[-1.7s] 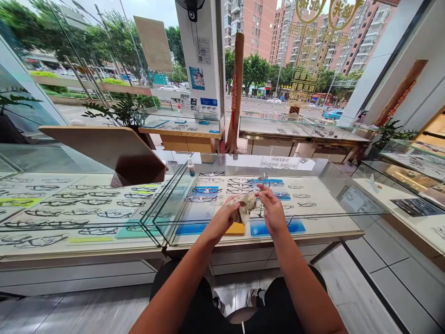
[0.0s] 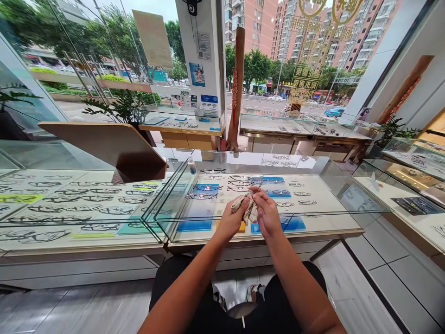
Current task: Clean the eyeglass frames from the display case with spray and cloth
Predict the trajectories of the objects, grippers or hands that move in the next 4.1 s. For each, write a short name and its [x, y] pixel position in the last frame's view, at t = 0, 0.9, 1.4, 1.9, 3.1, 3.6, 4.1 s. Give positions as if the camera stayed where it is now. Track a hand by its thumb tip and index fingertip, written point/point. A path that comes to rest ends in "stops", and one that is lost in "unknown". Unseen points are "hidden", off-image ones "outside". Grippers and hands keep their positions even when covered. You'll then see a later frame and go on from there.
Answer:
thin dark-framed eyeglasses with lens sticker: [251, 193] [255, 193] [285, 185] [301, 184] [229, 162] [236, 141] [238, 138]
beige cleaning cloth: [245, 207] [252, 206] [250, 200] [291, 193] hidden hidden hidden
left hand: [250, 199]/[251, 204] [258, 199]/[255, 207] [257, 198]/[256, 198] [288, 198]/[290, 185] [233, 175]/[216, 147] [233, 153]/[208, 125] [233, 148]/[212, 121]
right hand: [255, 195]/[253, 199] [260, 193]/[259, 195] [288, 184]/[287, 185] [304, 182]/[303, 185] [250, 163]/[251, 158] [244, 158]/[264, 135] [245, 150]/[270, 132]

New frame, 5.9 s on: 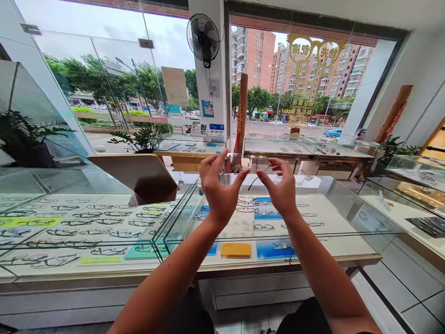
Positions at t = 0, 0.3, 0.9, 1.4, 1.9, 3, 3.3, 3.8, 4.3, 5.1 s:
thin dark-framed eyeglasses with lens sticker: [248, 164] [249, 164] [248, 167] [244, 173] [241, 176] [240, 182] stops
left hand: [249, 169]/[229, 150] [245, 170]/[230, 154] [242, 175]/[224, 158] [240, 178]/[227, 165] [237, 178]/[225, 168] [238, 182]/[230, 173] [238, 183]/[230, 173] [243, 188]/[239, 176] [240, 182]/[239, 183] [242, 182]/[240, 185]
right hand: [258, 171]/[268, 160] [255, 170]/[269, 158] [255, 175]/[269, 159] [264, 168]/[259, 168] [255, 169]/[252, 171] [254, 176]/[251, 178] [254, 176]/[251, 178] [247, 184]/[247, 186] [247, 184]/[247, 186] [251, 180]/[252, 187]

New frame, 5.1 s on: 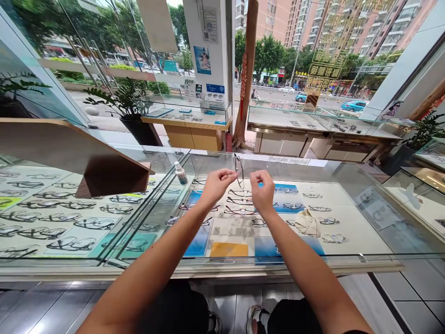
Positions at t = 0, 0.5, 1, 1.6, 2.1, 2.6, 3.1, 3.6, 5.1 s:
thin dark-framed eyeglasses with lens sticker: [239, 173] [257, 178] [246, 184] stops
thin purple-framed round eyeglasses: hidden hidden hidden [202, 210] [205, 208] [204, 204] [244, 169] stops
left hand: [239, 173]/[236, 176] [247, 178]/[247, 178] [246, 183]/[245, 181] [188, 224]/[190, 219] [193, 212]/[195, 213] [203, 207]/[201, 209] [243, 170]/[241, 171] [245, 178]/[244, 178] [242, 175]/[242, 177]
right hand: [253, 173]/[254, 183] [279, 162]/[283, 178] [284, 159]/[278, 179] [281, 161]/[270, 183] [277, 161]/[269, 183] [276, 160]/[270, 182] [255, 176]/[260, 174] [248, 179]/[255, 175] [257, 171]/[259, 173]

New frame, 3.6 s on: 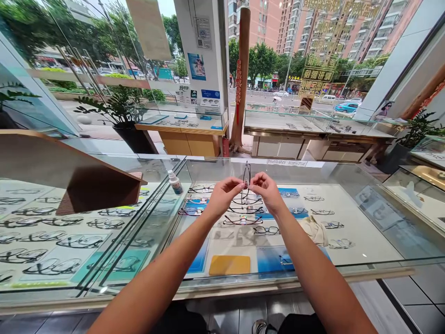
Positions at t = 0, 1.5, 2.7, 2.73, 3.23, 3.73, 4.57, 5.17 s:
thin purple-framed round eyeglasses: [247, 182] [245, 179] [236, 178] [235, 178] [241, 178] [249, 180] [254, 180] [249, 185]
small spray bottle with white cap: [175, 183] [175, 183] [175, 183] [175, 183] [175, 183] [175, 183] [195, 182] [215, 181]
left hand: [245, 185]/[244, 186] [242, 182]/[242, 184] [228, 173]/[228, 174] [227, 171]/[226, 173] [239, 181]/[238, 182] [242, 185]/[244, 185] unknown
right hand: [249, 187]/[255, 182] [258, 177]/[260, 180] [255, 180]/[251, 179] [255, 180]/[251, 180] [240, 192]/[238, 181] [241, 189]/[238, 186] [249, 183]/[246, 184] [245, 185]/[240, 185]

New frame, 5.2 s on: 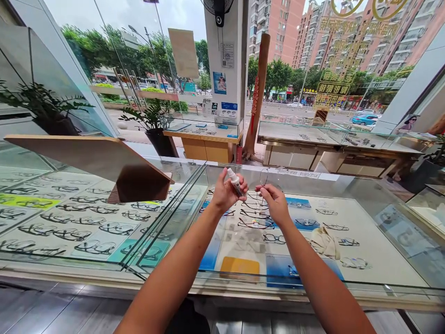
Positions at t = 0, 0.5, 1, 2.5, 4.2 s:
thin purple-framed round eyeglasses: [264, 190] [256, 192] [269, 185] [294, 192] [354, 223]
small spray bottle with white cap: [235, 184] [244, 186] [248, 191] [191, 182] [194, 185]
left hand: [229, 167]/[239, 183] [248, 181]/[248, 189] [257, 188]/[253, 194] [200, 181]/[193, 176] unknown
right hand: [261, 189]/[256, 190] [255, 194]/[251, 197] [267, 184]/[260, 187] [298, 188]/[294, 200] [366, 225]/[347, 232]

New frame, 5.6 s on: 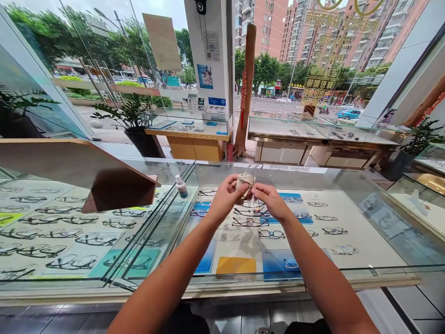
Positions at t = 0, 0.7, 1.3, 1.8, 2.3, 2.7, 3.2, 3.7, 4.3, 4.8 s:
thin purple-framed round eyeglasses: [251, 187] [245, 190] [245, 192] [243, 191] [242, 193] [241, 192] [245, 194] [243, 193] [266, 175] [266, 177]
beige cleaning cloth: [243, 184] [240, 188] [241, 186] [240, 186] [240, 185] [240, 185] [242, 183] [237, 184] [247, 187] [251, 193]
left hand: [249, 185]/[244, 179] [249, 185]/[242, 182] [247, 184]/[247, 180] [247, 182]/[244, 188] [250, 185]/[245, 186] [246, 182]/[249, 188] [249, 184]/[248, 188] [244, 177]/[242, 191] [247, 181]/[248, 180] [255, 189]/[253, 185]
right hand: [252, 190]/[249, 199] [245, 196]/[241, 203] [245, 194]/[241, 202] [243, 198]/[239, 201] [243, 196]/[239, 201] [245, 193]/[240, 202] [245, 193]/[241, 201] [242, 197]/[238, 204] [266, 178]/[260, 182] [263, 179]/[257, 183]

